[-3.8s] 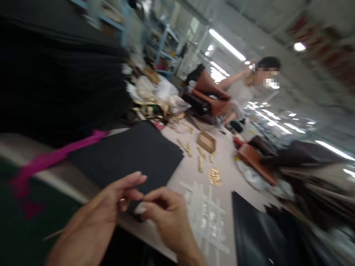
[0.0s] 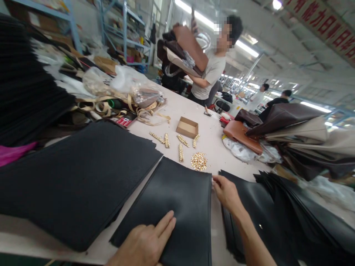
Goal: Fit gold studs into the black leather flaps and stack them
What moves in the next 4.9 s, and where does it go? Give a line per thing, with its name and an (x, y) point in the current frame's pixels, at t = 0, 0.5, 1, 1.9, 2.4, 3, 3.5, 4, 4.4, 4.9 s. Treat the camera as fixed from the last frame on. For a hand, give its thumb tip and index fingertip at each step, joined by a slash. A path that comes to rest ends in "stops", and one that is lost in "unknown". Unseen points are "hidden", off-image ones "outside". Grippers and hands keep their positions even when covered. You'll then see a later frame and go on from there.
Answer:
black leather flap: (172, 214) hidden hidden (164, 215) (164, 212) (164, 206) (176, 218) (256, 217) (237, 222) (237, 222)
gold stud: hidden hidden (209, 166) (171, 222) (172, 222) (172, 218) (178, 226) (256, 222) (254, 232) (254, 232)
gold stud base: hidden hidden hidden hidden hidden hidden hidden hidden (158, 249) (141, 259)
right hand: (212, 183)/(208, 180) (206, 166)/(208, 164) (207, 164)/(210, 163) (172, 221)/(172, 225) (173, 221)/(173, 227) (176, 218)/(176, 219) (208, 218)/(210, 202) (278, 216)/(274, 203) (187, 258)/(181, 243) (151, 257)/(143, 253)

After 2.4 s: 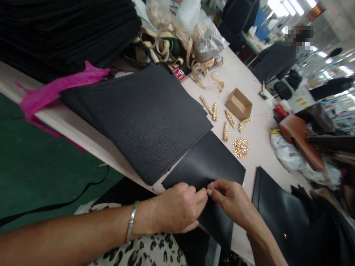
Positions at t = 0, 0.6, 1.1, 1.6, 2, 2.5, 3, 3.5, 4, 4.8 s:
black leather flap: (208, 181) (206, 177) (211, 187) (281, 221) stops
black leather flap: (144, 118) (144, 118) (144, 118) (144, 118) (144, 118) (144, 118) (144, 118) (144, 118) (144, 118) (144, 141)
gold stud: (208, 191) (207, 187) (209, 193) (281, 227) (282, 234) stops
gold stud base: hidden hidden hidden hidden (208, 213) (194, 214) (192, 209) (183, 205) (173, 162) (144, 143)
left hand: (200, 222)/(205, 199) (198, 214)/(208, 199) (195, 212)/(215, 211) (211, 226)/(218, 211) (214, 178)/(224, 182) (210, 211)/(212, 186) (195, 216)/(198, 201) (188, 214)/(191, 206) (131, 233)/(147, 217) (98, 153)/(120, 145)
right hand: (210, 190)/(207, 194) (211, 189)/(211, 189) (244, 205)/(246, 191) (321, 241)/(319, 227) (232, 233)/(230, 220) (199, 215)/(194, 209) (194, 213)/(186, 206) (191, 214)/(181, 203) (179, 172)/(168, 166) (141, 140)/(145, 141)

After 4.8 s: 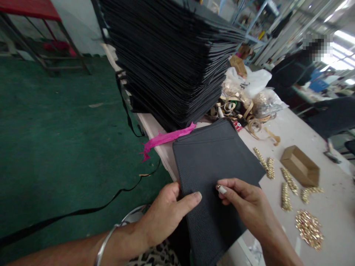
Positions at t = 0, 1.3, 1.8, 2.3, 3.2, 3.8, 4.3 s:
black leather flap: (216, 185) outside (245, 250) (248, 251) (253, 253) (257, 254) (258, 255)
gold stud: hidden hidden hidden (315, 241) outside outside outside
left hand: (204, 195)/(209, 188) outside outside unknown

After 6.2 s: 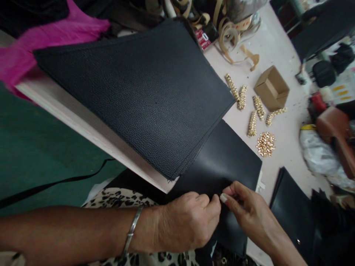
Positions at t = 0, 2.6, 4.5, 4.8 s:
black leather flap: (219, 181) hidden (302, 228) (302, 228)
black leather flap: (147, 96) (147, 96) (300, 208) (226, 188)
gold stud: (221, 196) hidden hidden (303, 247)

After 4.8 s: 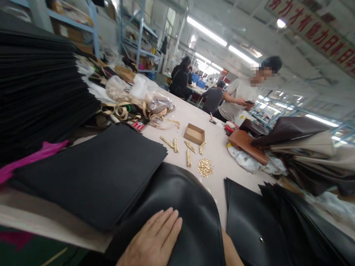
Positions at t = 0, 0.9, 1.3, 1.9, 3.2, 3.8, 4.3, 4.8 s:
black leather flap: (175, 218) (172, 223) (171, 225) (173, 217) (172, 215) (177, 217) (257, 232) (252, 227)
gold stud: hidden hidden (201, 174) (178, 231) (179, 231) (179, 229) (257, 239) (255, 236)

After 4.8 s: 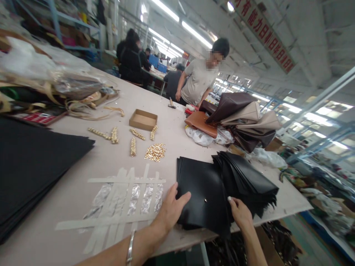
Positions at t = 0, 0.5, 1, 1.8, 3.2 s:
black leather flap: (202, 194) (204, 197) (203, 198) (176, 209) (182, 202)
stack of studded black flaps: (202, 197) (204, 198) (202, 199) (176, 212) (182, 204)
gold stud: (205, 199) (209, 204) (205, 205) (173, 212) (177, 196)
right hand: (231, 198)/(230, 199) (228, 198)/(229, 198) (224, 198)/(224, 201) (215, 213)/(214, 216) (199, 178)/(202, 182)

